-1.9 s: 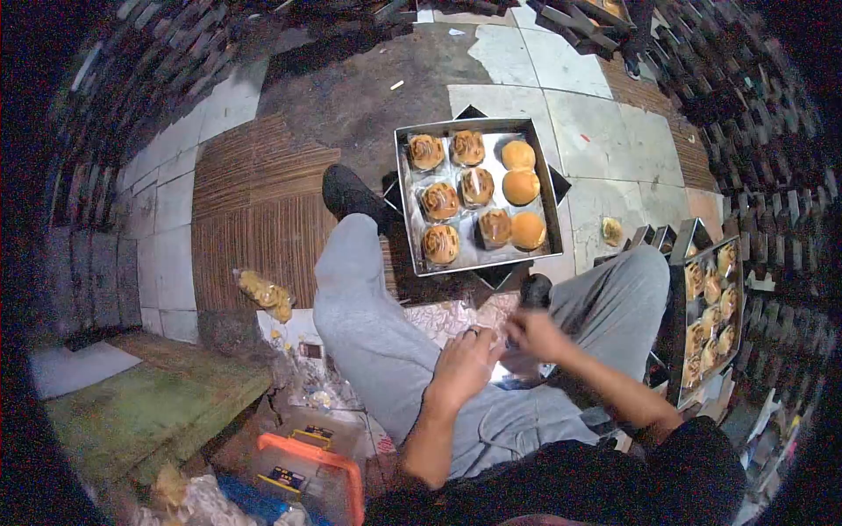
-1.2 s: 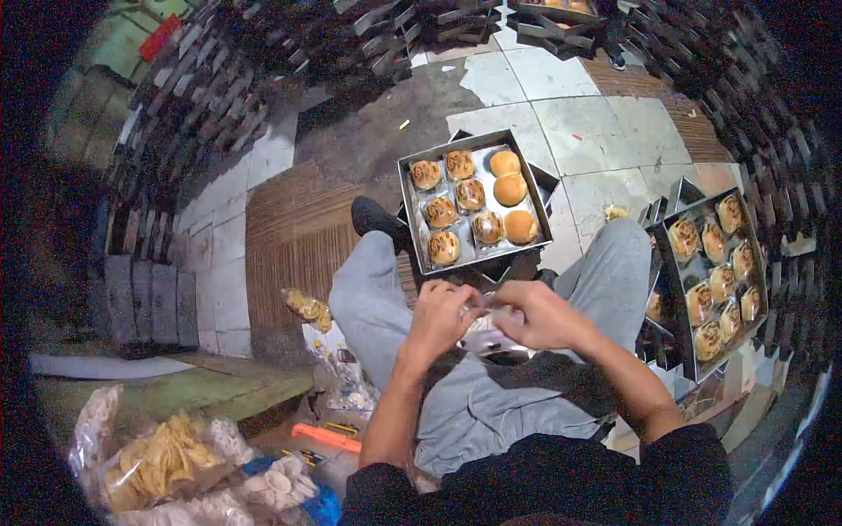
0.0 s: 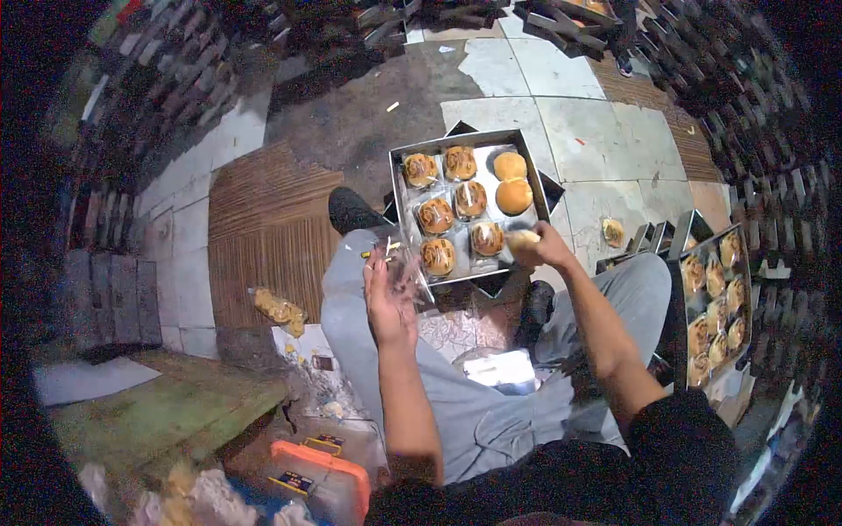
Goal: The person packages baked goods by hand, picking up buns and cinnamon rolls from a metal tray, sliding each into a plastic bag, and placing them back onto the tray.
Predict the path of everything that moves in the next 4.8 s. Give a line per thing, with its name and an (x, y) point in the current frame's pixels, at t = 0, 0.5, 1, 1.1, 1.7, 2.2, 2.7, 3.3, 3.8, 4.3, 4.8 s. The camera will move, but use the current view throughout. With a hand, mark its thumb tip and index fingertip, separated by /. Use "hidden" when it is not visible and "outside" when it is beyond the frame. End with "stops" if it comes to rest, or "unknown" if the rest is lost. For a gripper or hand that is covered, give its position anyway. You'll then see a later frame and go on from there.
round golden bun: (524, 241) (419, 341) (409, 274) (425, 273) (367, 329) (394, 384) (403, 353) (445, 306) (527, 236) stops
clear printed plastic bag: (399, 267) (398, 289) (410, 269) (426, 270) (367, 317) (397, 373) (405, 349) (445, 306) (528, 236) stops
clear printed plastic bag: hidden hidden hidden hidden hidden hidden hidden hidden hidden (489, 377) (511, 372)
left hand: (377, 264)/(381, 248) (366, 301)/(388, 279) (382, 294)/(399, 273) (390, 295)/(404, 272) (331, 377)/(356, 329) (360, 414)/(351, 409) (346, 388)/(340, 389) (480, 369)/(475, 376) (449, 307)/(448, 302) (494, 369)/(481, 360) (498, 356)/(511, 332)
right hand: (515, 253)/(519, 232) (445, 381)/(428, 353) (425, 343)/(415, 324) (433, 374)/(435, 365) (468, 406)/(460, 389) (404, 412)/(396, 405) (406, 326)/(415, 326) (465, 306)/(455, 294) (472, 322)/(471, 314) (500, 391)/(497, 384) (525, 394)/(517, 358)

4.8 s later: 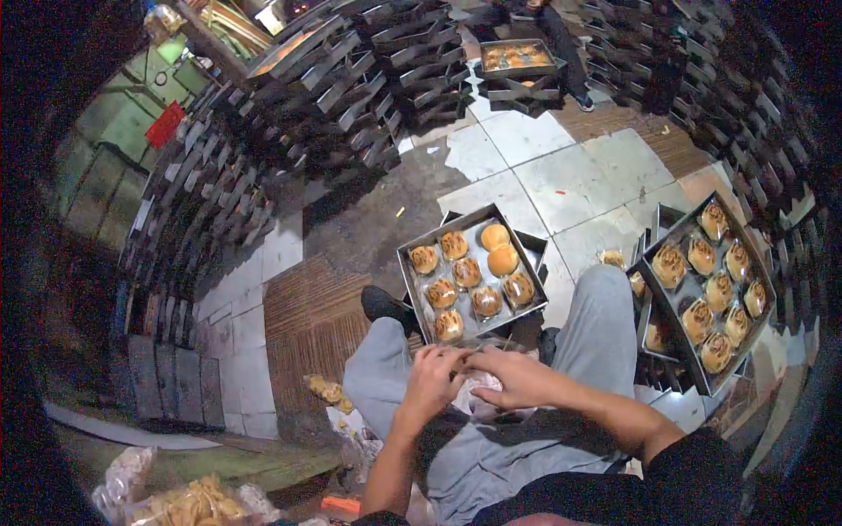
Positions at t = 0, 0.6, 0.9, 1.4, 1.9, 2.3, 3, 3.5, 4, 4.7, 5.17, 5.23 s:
round golden bun: (503, 259) (503, 259) (497, 260) (491, 264) (453, 366) (385, 408) (403, 391) (453, 360) (400, 364) (403, 349) (398, 390) (395, 394)
clear printed plastic bag: (471, 384) (375, 329) (373, 337) (392, 332) (394, 341) (384, 360) (395, 356) (377, 347) (396, 331) (413, 346) (405, 385) (403, 388)
left hand: (465, 376)/(468, 354) (358, 317)/(365, 308) (342, 318)/(354, 307) (363, 308)/(374, 302) (364, 344)/(380, 333) (349, 383)/(368, 357) (356, 384)/(378, 356) (345, 370)/(358, 349) (348, 363)/(375, 335) (364, 368)/(385, 341) (368, 415)/(367, 409) (356, 410)/(352, 402)
right hand: (480, 398)/(467, 369) (403, 360)/(390, 331) (495, 259)/(508, 251) (492, 253)/(493, 258) (451, 350)/(445, 340) (405, 419)/(378, 406) (423, 417)/(397, 404) (463, 364)/(454, 360) (409, 400)/(384, 384) (463, 443)/(463, 443) (398, 385)/(397, 381) (390, 387)/(389, 382)

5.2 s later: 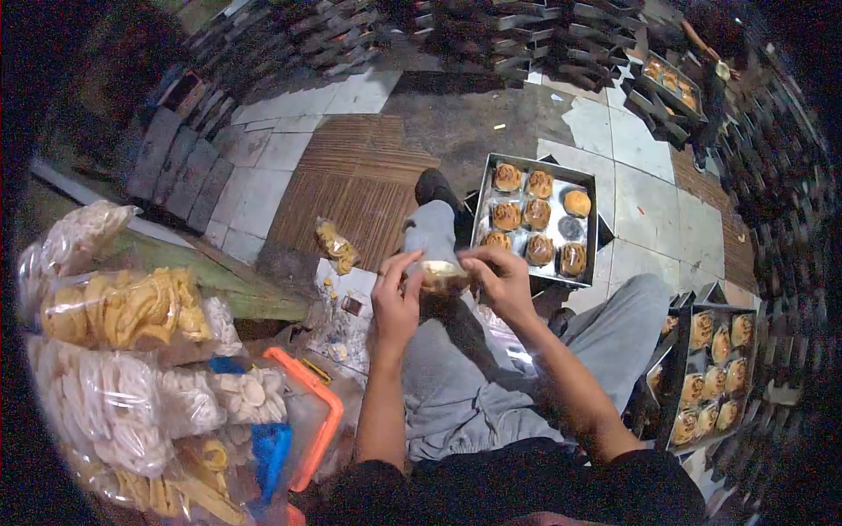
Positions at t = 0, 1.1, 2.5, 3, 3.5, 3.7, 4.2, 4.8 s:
round golden bun: (442, 277) (441, 292) (565, 228) stops
round golden bun: (576, 203) (576, 203) (576, 203) (576, 203) (573, 203) (574, 211) (563, 245) (473, 225)
clear printed plastic bag: (442, 277) (441, 292) (565, 228) stops
clear printed plastic bag: hidden hidden (528, 302) (528, 216) (438, 194) (454, 187) (453, 224) (471, 225)
left hand: (416, 270)/(414, 260) (447, 301)/(435, 286) (511, 306)/(509, 302) (536, 230)/(532, 218) (426, 182)/(436, 187) (444, 178)/(458, 183) (432, 213)/(446, 213) (445, 227)/(472, 222)
right hand: (471, 266)/(469, 260) (465, 275)/(462, 281) (549, 310)/(553, 299) (507, 281)/(524, 226) (570, 196)/(577, 189) (577, 204)/(582, 200) (585, 258)/(554, 229) (474, 274)/(475, 264)

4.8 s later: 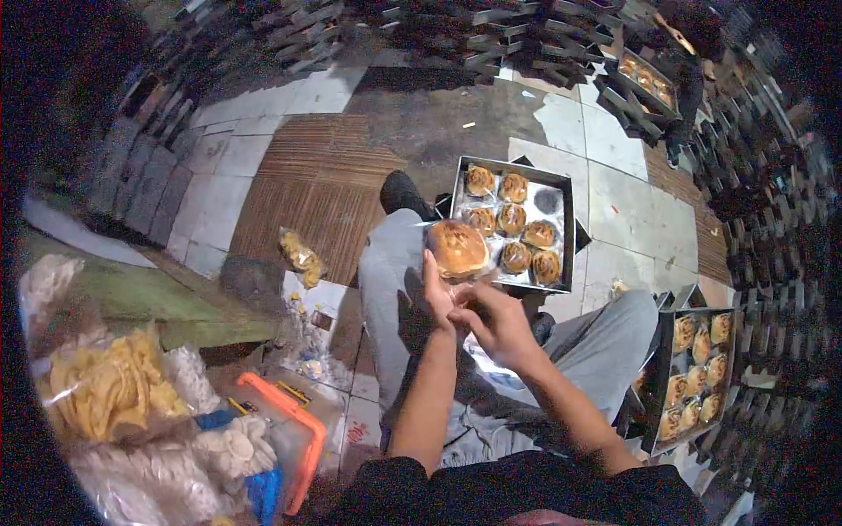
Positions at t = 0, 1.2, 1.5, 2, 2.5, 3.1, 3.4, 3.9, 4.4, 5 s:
round golden bun: (546, 267) (546, 267) (546, 267) (546, 267) (539, 265) (529, 263) (587, 245) (692, 391) (679, 390) (684, 389)
round golden bun: (539, 234) (539, 234) (539, 234) (539, 234) (535, 232) (530, 229) (608, 204) (720, 394) (699, 412) (700, 410)
round golden bun: (457, 249) (431, 336) (453, 331) (420, 320) (536, 216) (558, 199) (649, 191) (728, 416) (702, 441) (702, 437)
square metal baking tray: (512, 224) (512, 224) (512, 224) (512, 224) (512, 224) (502, 219) (571, 167) (718, 354) (705, 379) (705, 371)
clear printed plastic bag: (546, 267) (546, 267) (546, 267) (546, 267) (538, 265) (528, 263) (585, 244) (690, 390) (676, 390) (680, 388)
clear printed plastic bag: (539, 234) (539, 234) (539, 234) (539, 234) (535, 232) (529, 229) (606, 203) (719, 394) (697, 412) (699, 409)
clear printed plastic bag: (457, 251) (436, 351) (461, 337) (426, 320) (540, 213) (560, 199) (653, 193) (728, 416) (702, 441) (704, 436)
left hand: (426, 252)/(455, 243) (404, 310)/(403, 307) (394, 314)/(388, 315) (393, 333)/(390, 338) (452, 338)/(437, 303) (352, 410)/(343, 409) (374, 356)/(365, 356) (502, 359)/(492, 358) (502, 363)/(494, 359) (490, 365)/(485, 356)
right hand: (464, 308)/(464, 296) (455, 318)/(452, 306) (477, 297)/(478, 295) (431, 304)/(433, 323) (548, 217)/(542, 225) (551, 270)/(546, 275) (598, 277)/(596, 280) (672, 412)/(671, 406) (659, 398)/(656, 398) (605, 426)/(618, 413)

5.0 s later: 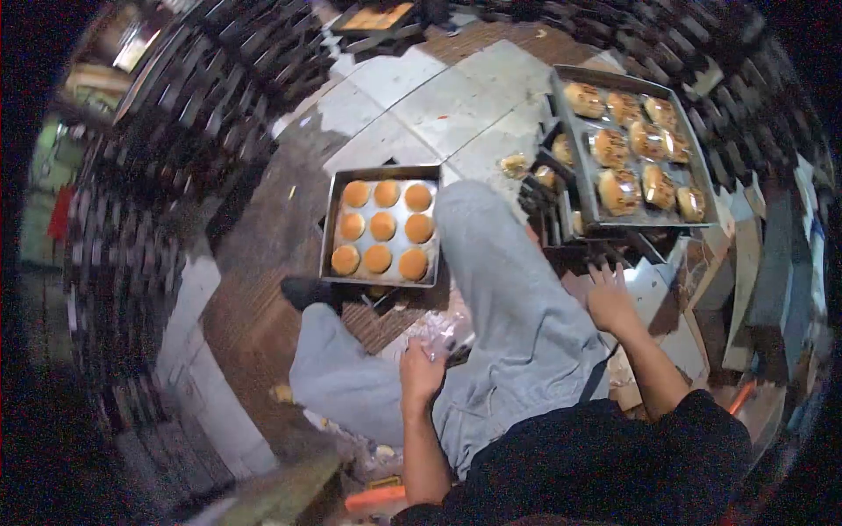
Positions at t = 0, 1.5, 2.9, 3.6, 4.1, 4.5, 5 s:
square metal baking tray: (383, 226) (360, 227) (382, 227) stops
round golden bun: (378, 259) (378, 259) (367, 294) (347, 349) (364, 370) (383, 355) (373, 362)
clear printed plastic bag: (434, 335) (304, 337) (363, 300) (344, 356) (359, 374) (373, 357) (373, 361)
left hand: (437, 352)/(429, 350) (266, 329)/(272, 317) (322, 331)/(336, 295) (291, 406)/(300, 368) (315, 407)/(309, 403) (303, 383)/(306, 392) (357, 381)/(345, 381)
right hand: (585, 294)/(586, 272) (362, 286)/(356, 275) (372, 362)/(375, 352) (347, 381)/(326, 371) (325, 388)/(316, 388) (318, 354)/(322, 347) (353, 339)/(361, 350)

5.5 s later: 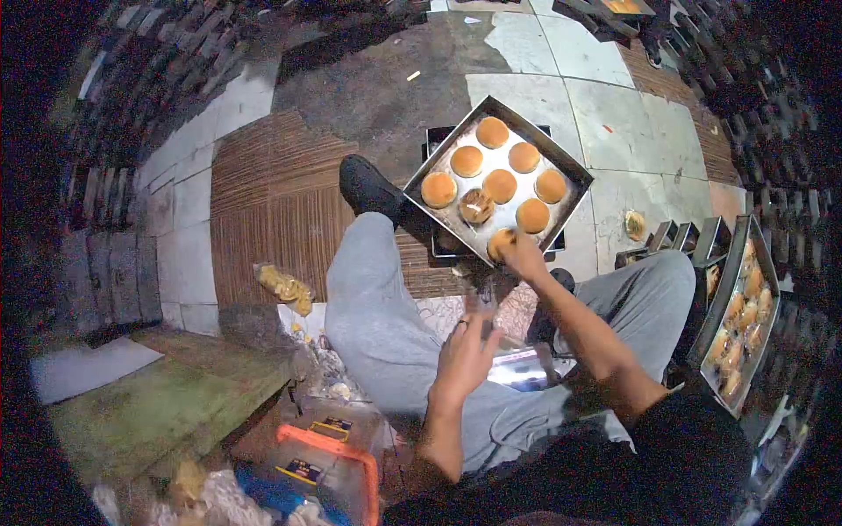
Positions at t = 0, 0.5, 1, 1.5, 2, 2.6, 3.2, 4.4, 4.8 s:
round golden bun: (501, 245) (501, 245) (501, 245) (501, 245) (494, 246) (457, 369) (452, 387) (429, 385) (415, 409)
clear printed plastic bag: hidden (515, 368) (534, 380) (462, 283) (406, 235) (417, 310) (441, 342) (428, 382) (415, 404)
left hand: (497, 332)/(487, 316) (512, 374)/(499, 366) (517, 351)/(523, 340) (462, 275)/(464, 261) (382, 231)/(397, 215) (379, 320)/(420, 292) (392, 355)/(432, 325) (417, 402)/(416, 395) (372, 411)/(371, 406)
right hand: (501, 238)/(509, 241) (526, 389)/(521, 379) (559, 405)/(547, 373) (469, 360)/(473, 307) (501, 230)/(509, 238) (485, 390)/(479, 365) (489, 411)/(469, 385) (464, 384)/(462, 376) (450, 397)/(448, 389)

